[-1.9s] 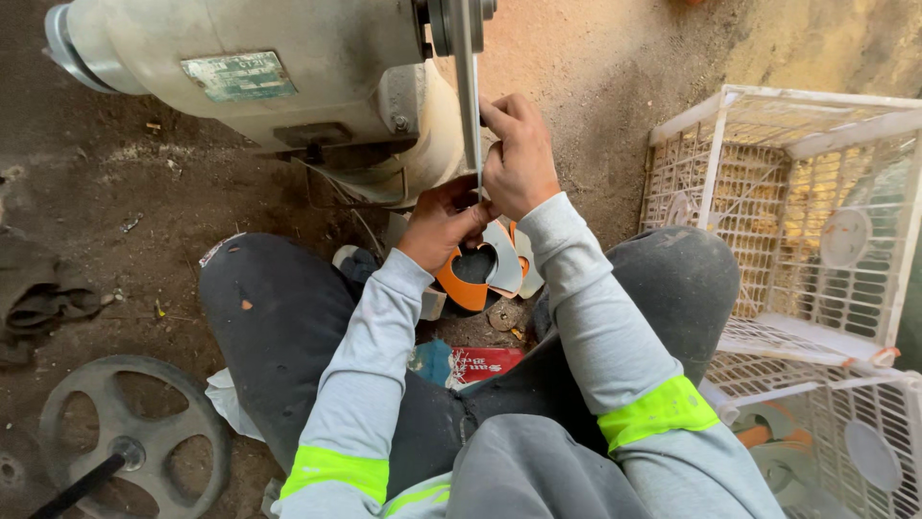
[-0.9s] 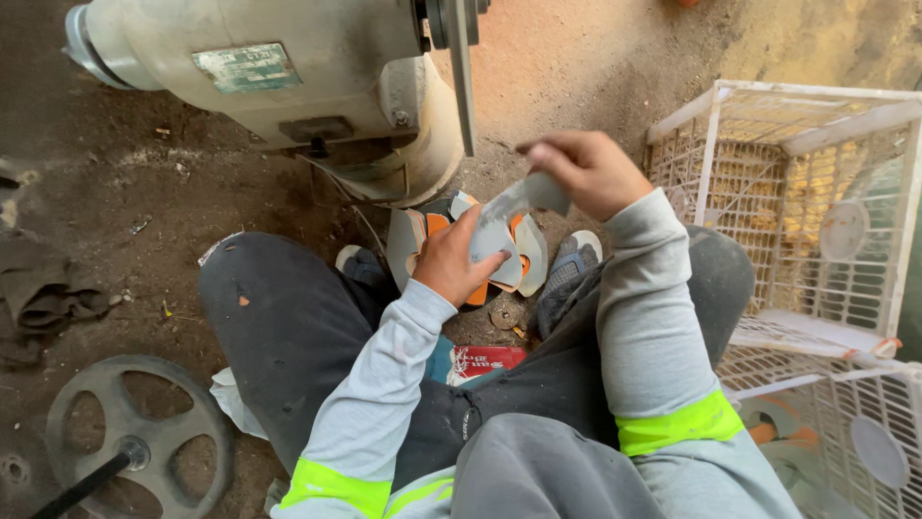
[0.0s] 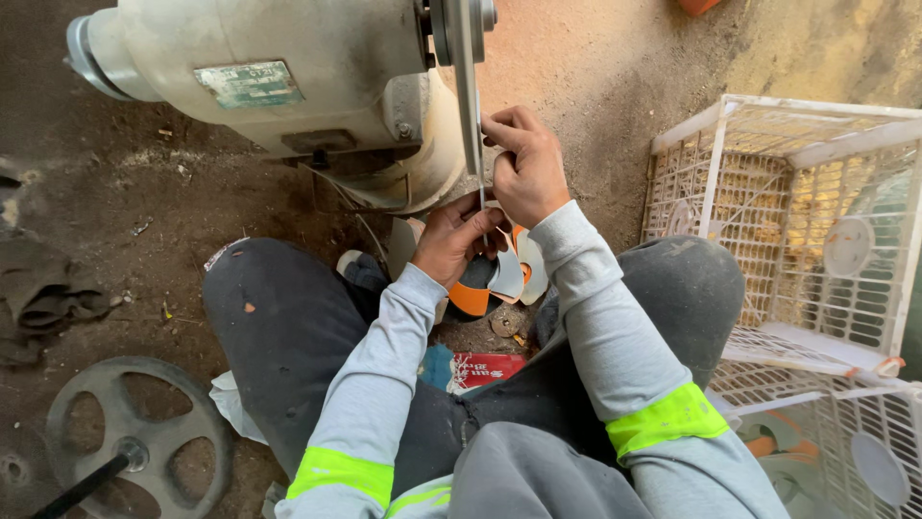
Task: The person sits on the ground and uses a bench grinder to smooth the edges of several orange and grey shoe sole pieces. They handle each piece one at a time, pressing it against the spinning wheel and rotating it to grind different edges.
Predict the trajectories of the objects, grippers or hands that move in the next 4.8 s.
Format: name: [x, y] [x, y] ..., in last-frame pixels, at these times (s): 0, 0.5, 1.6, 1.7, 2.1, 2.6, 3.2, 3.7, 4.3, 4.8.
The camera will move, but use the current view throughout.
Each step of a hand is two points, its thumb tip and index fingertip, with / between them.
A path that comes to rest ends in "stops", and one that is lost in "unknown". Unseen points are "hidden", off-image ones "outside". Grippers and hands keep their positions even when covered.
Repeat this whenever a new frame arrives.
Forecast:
grey curved sole piece: [481, 180] [487, 183] [482, 181] [482, 189] [489, 196] [480, 192] [479, 180] [488, 209] [491, 227] [500, 165]
left hand: [494, 216]/[504, 206] [502, 239]/[485, 206] [495, 210]/[505, 202] [493, 212]/[505, 206] [510, 249]/[483, 211] [492, 222]/[501, 203] [492, 209]/[497, 187] [474, 252]/[451, 206] [475, 253]/[470, 202] [517, 238]/[499, 198]
right hand: [512, 156]/[478, 120] [535, 173]/[497, 153] [504, 143]/[480, 122] [499, 150]/[477, 132] [535, 187]/[505, 183] [497, 162]/[477, 144] [502, 141]/[473, 115] [559, 184]/[523, 182] [523, 227]/[513, 215] [509, 183]/[514, 164]

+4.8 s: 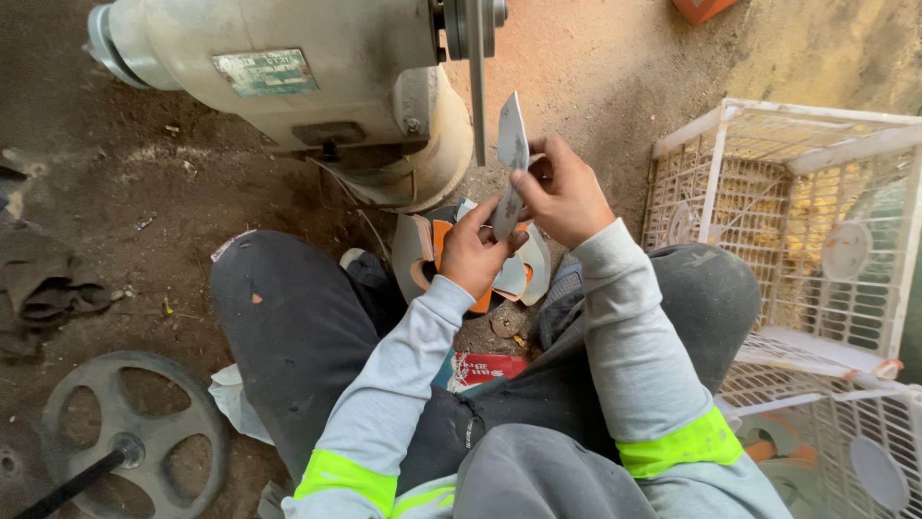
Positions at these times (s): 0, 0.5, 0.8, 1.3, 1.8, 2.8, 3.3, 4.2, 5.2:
grey curved sole piece: [513, 161] [490, 163] [491, 176] [516, 201] [498, 189] [431, 227] [411, 254] [419, 234] [419, 234]
orange curved sole piece: [441, 239] [441, 239] [441, 239] [441, 239] [441, 239] [450, 257] [448, 249] [485, 331] [511, 434]
left hand: [528, 234]/[510, 195] [507, 203]/[504, 203] [510, 250]/[505, 222] [485, 261]/[483, 223] [513, 265]/[504, 232] [450, 233]/[433, 208] [426, 225]/[407, 209] [231, 384]/[228, 373] [285, 394]/[272, 362]
right hand: [522, 178]/[526, 160] [515, 158]/[488, 100] [529, 190]/[493, 147] [544, 195]/[520, 182] [521, 194]/[491, 168] [459, 289]/[460, 267] [460, 296]/[454, 275] [512, 310]/[503, 296] [550, 422]/[526, 410]

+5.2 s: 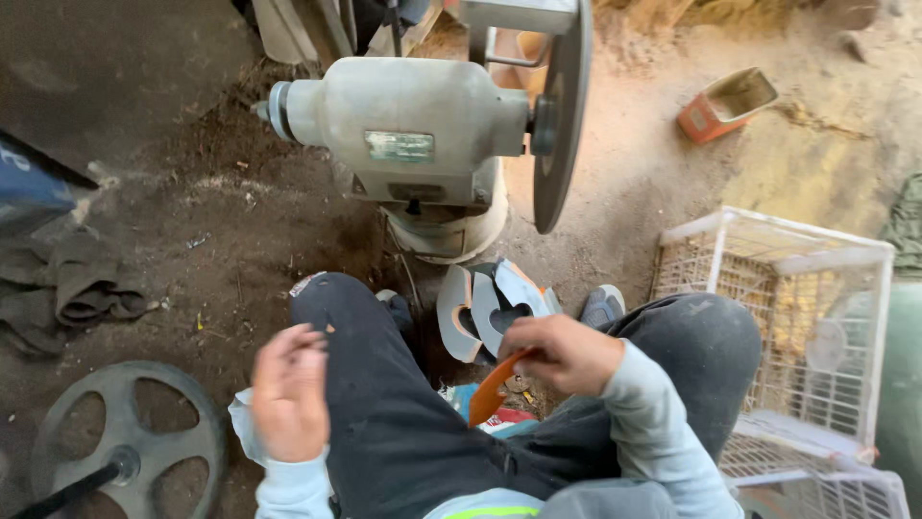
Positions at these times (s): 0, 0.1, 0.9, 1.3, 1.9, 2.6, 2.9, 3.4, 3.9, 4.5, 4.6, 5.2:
orange curved sole piece: [493, 383] [500, 360] [515, 261] [498, 191] [482, 190] [483, 188] [483, 187] [495, 193] [484, 200] [497, 192] [489, 185] [500, 226]
left hand: [313, 358]/[304, 333] [437, 380]/[435, 331] [509, 316]/[526, 305] [508, 241]/[506, 225] [493, 218]/[494, 229] [495, 229]/[494, 216] [495, 221]/[492, 234] [501, 240]/[500, 226] [495, 233]/[495, 245] [506, 236]/[507, 229] [501, 222]/[504, 219] [483, 269]/[472, 231]
right hand: [522, 371]/[503, 362] [546, 333]/[531, 327] [533, 223]/[525, 224] [504, 183]/[497, 160] [496, 186]/[479, 151] [502, 182]/[482, 151] [500, 188]/[479, 152] [515, 193]/[499, 174] [501, 204]/[478, 167] [514, 186]/[494, 161] [506, 184]/[487, 148] [529, 231]/[503, 219]

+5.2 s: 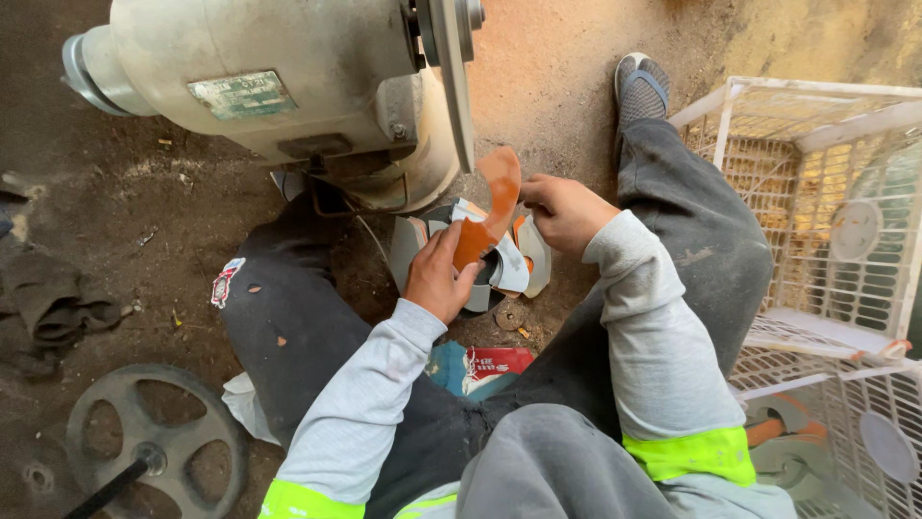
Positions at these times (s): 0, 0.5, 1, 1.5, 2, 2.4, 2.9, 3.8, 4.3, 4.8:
orange curved sole piece: [497, 206] [474, 167] [498, 218] [511, 216] [472, 157] [474, 189] [479, 180] [477, 182] [482, 196] [476, 199]
left hand: [479, 264]/[461, 219] [493, 227]/[494, 221] [514, 282]/[485, 256] [520, 274]/[489, 207] [505, 213]/[494, 189] [510, 253]/[496, 221] [511, 227]/[500, 201] [509, 224]/[503, 197] [503, 259]/[465, 214] [512, 240]/[498, 210]
right hand: [536, 214]/[500, 198] [495, 164]/[465, 107] [523, 256]/[506, 201] [531, 193]/[525, 172] [512, 155]/[469, 108] [518, 190]/[478, 164] [504, 146]/[478, 127] [499, 146]/[472, 118] [521, 187]/[493, 181] [491, 173]/[468, 157]

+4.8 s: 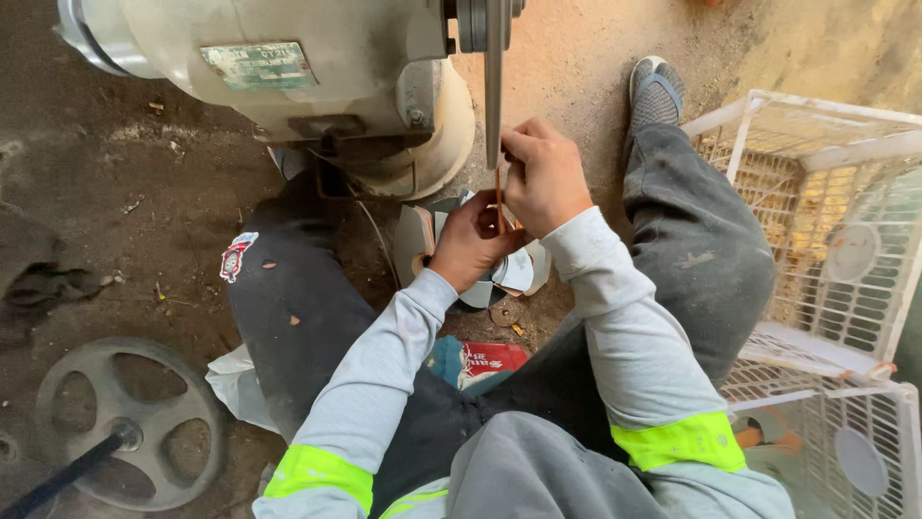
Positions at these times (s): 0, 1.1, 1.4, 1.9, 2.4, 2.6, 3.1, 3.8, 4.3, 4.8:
orange curved sole piece: [498, 187] [511, 153] [499, 153] [513, 168] [500, 153] [498, 179] [505, 142] [528, 184] [503, 130] [522, 209]
left hand: [531, 232]/[517, 201] [525, 220]/[519, 186] [517, 220]/[516, 192] [515, 240]/[505, 200] [511, 223]/[516, 196] [514, 254]/[513, 219] [520, 212]/[520, 198] [492, 250]/[493, 209] [522, 188]/[522, 180] [557, 290]/[534, 266]
right hand: [518, 162]/[495, 143] [528, 139]/[514, 117] [526, 154]/[497, 101] [547, 169]/[518, 146] [525, 170]/[502, 114] [536, 194]/[500, 159] [540, 144]/[511, 96] [559, 184]/[532, 170] [537, 134]/[510, 78] [533, 253]/[522, 199]

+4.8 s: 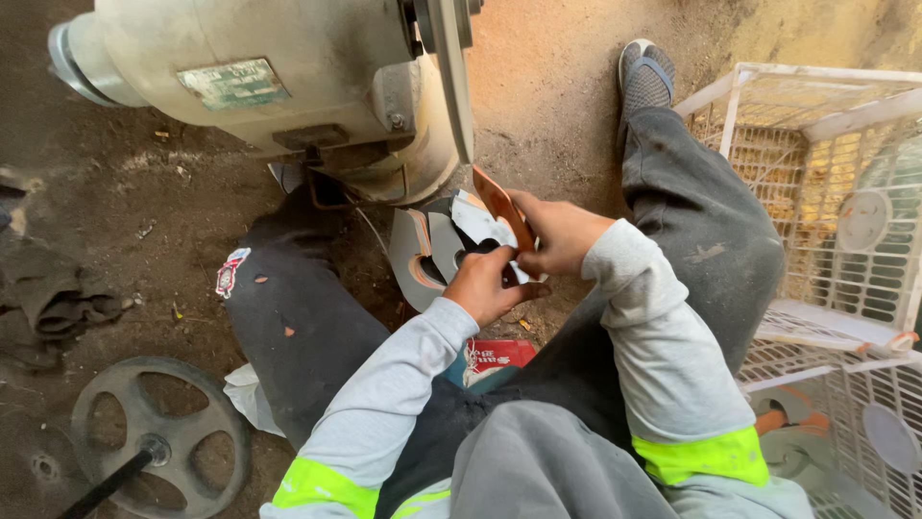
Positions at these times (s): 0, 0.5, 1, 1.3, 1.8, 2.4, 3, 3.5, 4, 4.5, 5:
orange curved sole piece: [504, 209] [511, 188] [477, 159] [481, 182] [479, 161] [479, 168] [486, 179] [477, 189] [485, 179] [476, 200] [489, 196]
left hand: [545, 289]/[521, 265] [518, 252]/[486, 196] [485, 206]/[494, 176] [497, 242]/[488, 208] [487, 208]/[499, 180] [491, 211]/[494, 178] [497, 251]/[468, 199] [481, 223]/[496, 202] [493, 243]/[468, 194] [480, 231]/[491, 205] [466, 248]/[444, 195]
right hand: [517, 253]/[504, 199] [535, 152]/[530, 142] [512, 155]/[472, 106] [524, 174]/[486, 151] [507, 145]/[476, 105] [509, 140]/[477, 108] [534, 185]/[506, 176] [497, 172]/[467, 138] [533, 178]/[507, 170] [497, 180]/[470, 161] [560, 174]/[529, 156]

